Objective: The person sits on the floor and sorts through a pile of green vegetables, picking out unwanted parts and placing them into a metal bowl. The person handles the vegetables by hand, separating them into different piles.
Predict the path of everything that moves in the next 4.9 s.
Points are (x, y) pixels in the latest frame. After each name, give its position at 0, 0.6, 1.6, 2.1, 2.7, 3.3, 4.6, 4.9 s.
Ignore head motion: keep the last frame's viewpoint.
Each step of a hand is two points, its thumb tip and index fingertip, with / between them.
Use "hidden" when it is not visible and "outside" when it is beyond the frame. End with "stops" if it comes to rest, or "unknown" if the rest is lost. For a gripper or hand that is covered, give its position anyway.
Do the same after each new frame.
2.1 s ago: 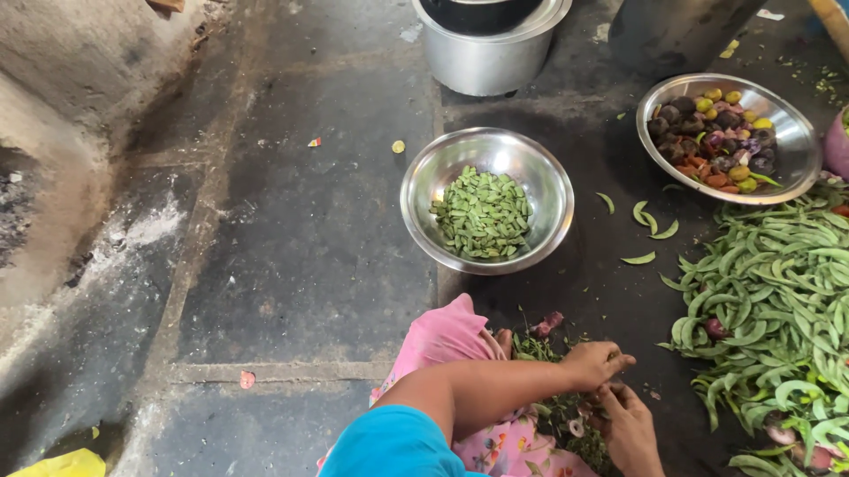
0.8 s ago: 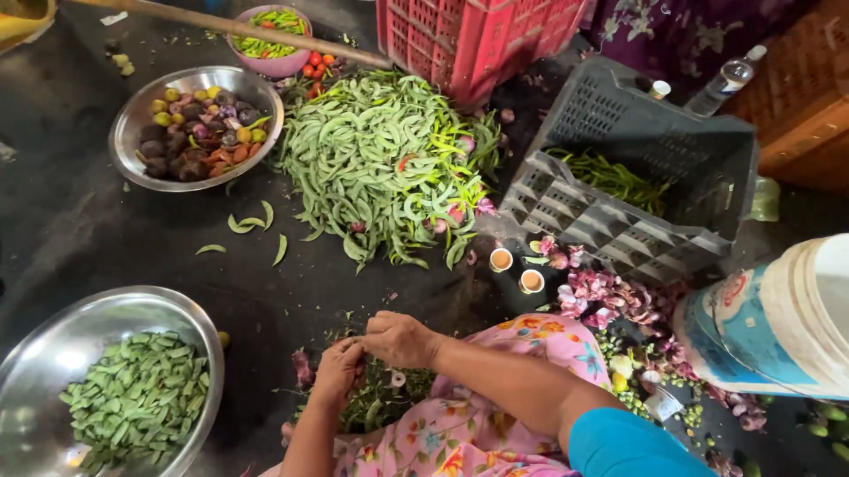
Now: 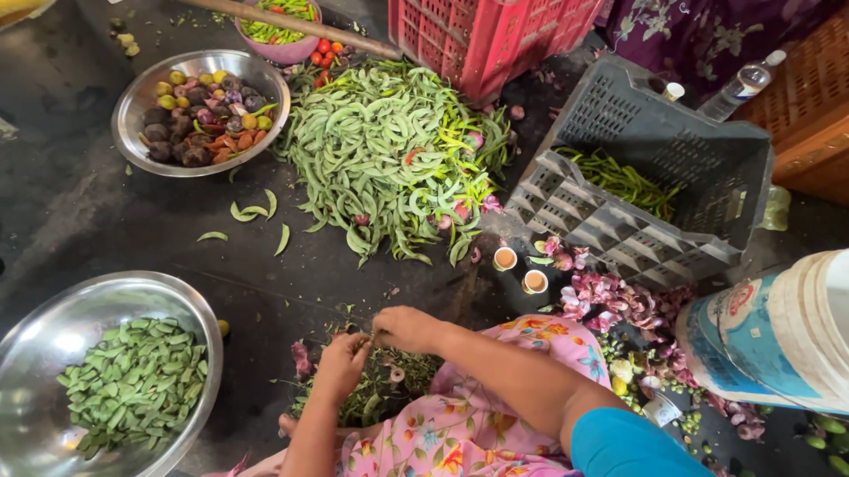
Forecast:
left hand: (368, 345)/(369, 338) (365, 357)/(375, 330) (360, 305)/(357, 306) (377, 326)/(377, 315) (368, 298)/(377, 304) (391, 314)/(377, 304) (368, 325)/(362, 328) (370, 332)/(372, 326)
right hand: (377, 342)/(377, 334) (381, 327)/(384, 326) (382, 354)/(379, 352) (382, 327)/(388, 318) (373, 316)/(368, 314) (370, 306)/(367, 309) (386, 299)/(385, 303) (383, 315)/(382, 310)

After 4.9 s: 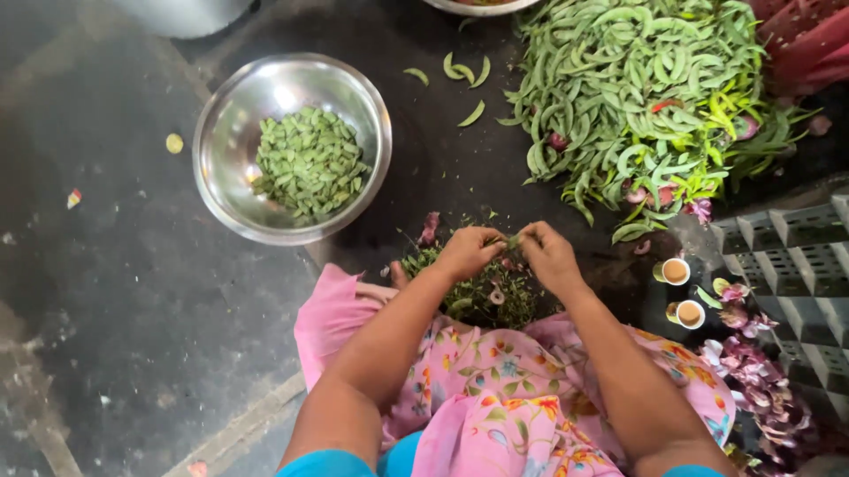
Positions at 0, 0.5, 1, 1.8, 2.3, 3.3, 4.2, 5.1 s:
flat green bean pod: (511, 242) (501, 244) (503, 247) (493, 251) (512, 238) (506, 246) (513, 234) (520, 232)
right hand: (522, 242)/(523, 237) (504, 259)/(513, 260) (507, 258)/(509, 254) (502, 257)/(498, 255) (529, 234)/(528, 234) (513, 250)/(518, 251) (525, 232)/(522, 232) (534, 235)/(532, 231)

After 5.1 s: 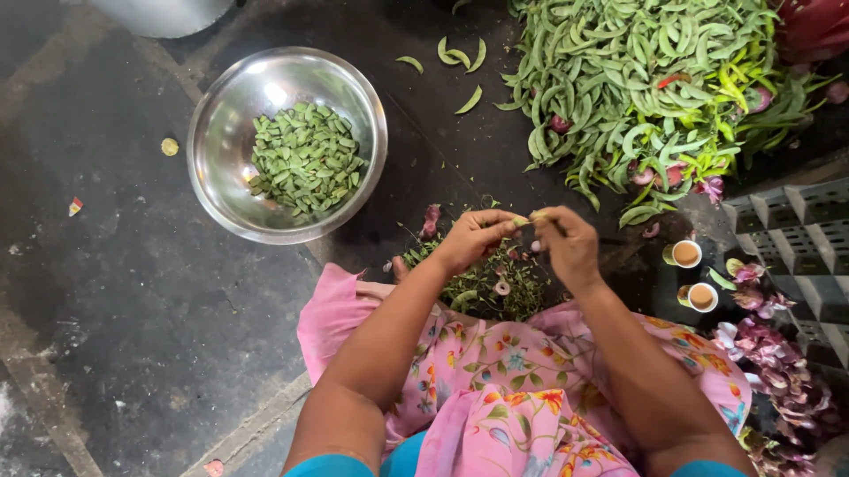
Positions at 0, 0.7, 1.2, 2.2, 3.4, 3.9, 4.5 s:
left hand: (511, 227)/(521, 226) (509, 225)/(515, 222) (509, 212)/(513, 201) (506, 214)/(525, 215) (500, 238)/(500, 235) (477, 241)/(475, 238) (507, 246)/(517, 227)
right hand: (538, 223)/(537, 218) (527, 230)/(528, 227) (522, 229)/(523, 216) (536, 230)/(528, 225) (514, 245)/(516, 242) (521, 228)/(522, 227) (527, 220)/(525, 225)

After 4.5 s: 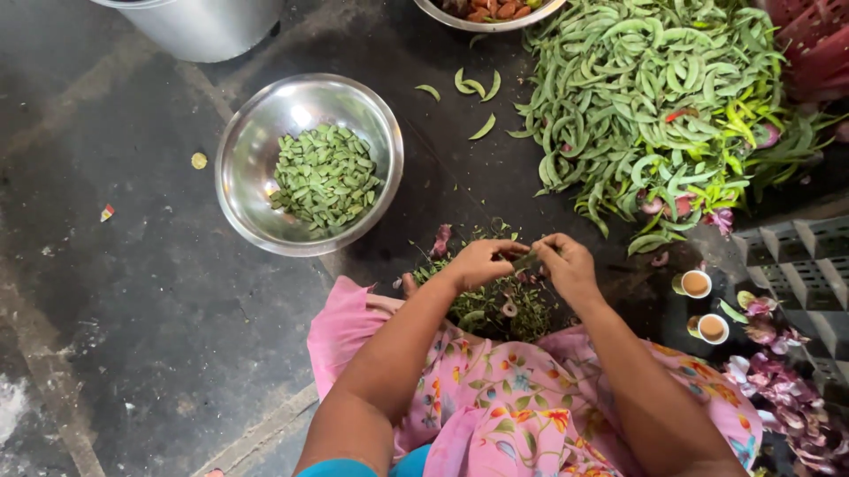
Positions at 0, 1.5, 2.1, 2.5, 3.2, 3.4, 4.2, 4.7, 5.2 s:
flat green bean pod: (523, 261) (503, 252) (512, 267) (514, 263) (519, 257) (506, 243) hidden hidden hidden
left hand: (516, 269)/(526, 251) (499, 239)/(504, 237) (508, 272)/(504, 269) (506, 277)/(505, 275) (507, 255)/(514, 258) (503, 243)/(509, 242) (518, 255)/(516, 252) (496, 202)/(517, 212) (496, 213)/(526, 221)
right hand: (536, 244)/(534, 249) (496, 297)/(495, 294) (517, 275)/(523, 271) (508, 288)/(514, 281) (522, 258)/(524, 252) (493, 299)/(494, 297) (530, 260)/(537, 261) (420, 170)/(427, 116) (518, 277)/(523, 269)

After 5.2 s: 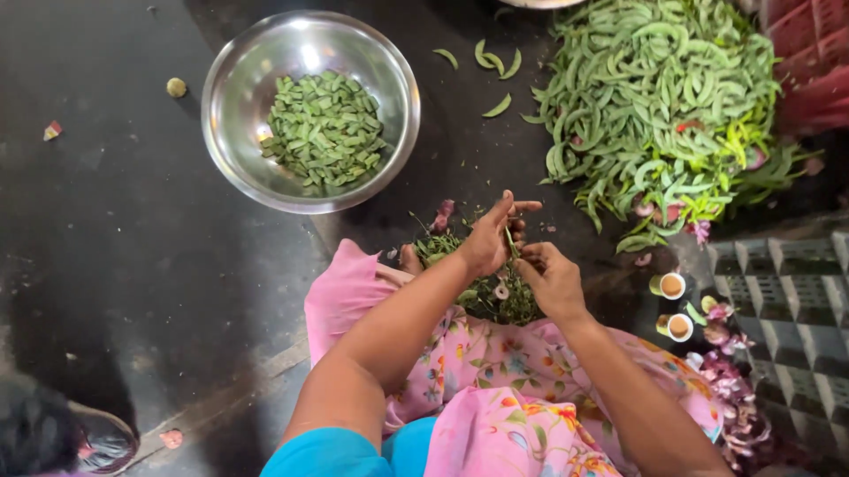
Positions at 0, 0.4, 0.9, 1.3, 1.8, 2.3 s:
flat green bean pod: (511, 242) (525, 247) (506, 249) (494, 241) (501, 244) hidden
left hand: (506, 195)/(532, 208) (522, 233)/(520, 235) (505, 255)/(501, 251) (482, 235)/(469, 246) (493, 244)/(494, 239) (509, 245)/(514, 249)
right hand: (519, 262)/(523, 255) (532, 250)/(527, 249) (516, 262)/(516, 258) (516, 245)/(522, 242) (507, 250)/(510, 246) (508, 264)/(504, 248)

